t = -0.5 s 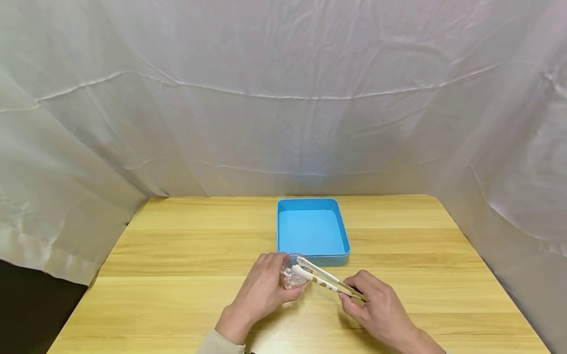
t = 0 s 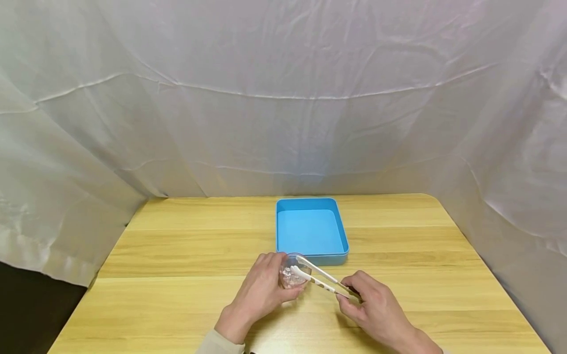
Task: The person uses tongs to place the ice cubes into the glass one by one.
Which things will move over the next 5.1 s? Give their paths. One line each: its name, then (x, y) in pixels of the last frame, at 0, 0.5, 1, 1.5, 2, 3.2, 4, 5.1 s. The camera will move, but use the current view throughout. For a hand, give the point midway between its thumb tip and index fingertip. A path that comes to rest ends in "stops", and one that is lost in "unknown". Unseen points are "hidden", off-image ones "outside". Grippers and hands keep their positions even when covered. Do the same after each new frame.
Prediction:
white-tipped metal tongs: (326, 281) (326, 282) (327, 282) (332, 278) (349, 260) (433, 258) (423, 258) (422, 250)
right hand: (342, 293) (341, 294) (341, 294) (345, 290) (363, 276) (439, 270) (422, 263) (412, 257)

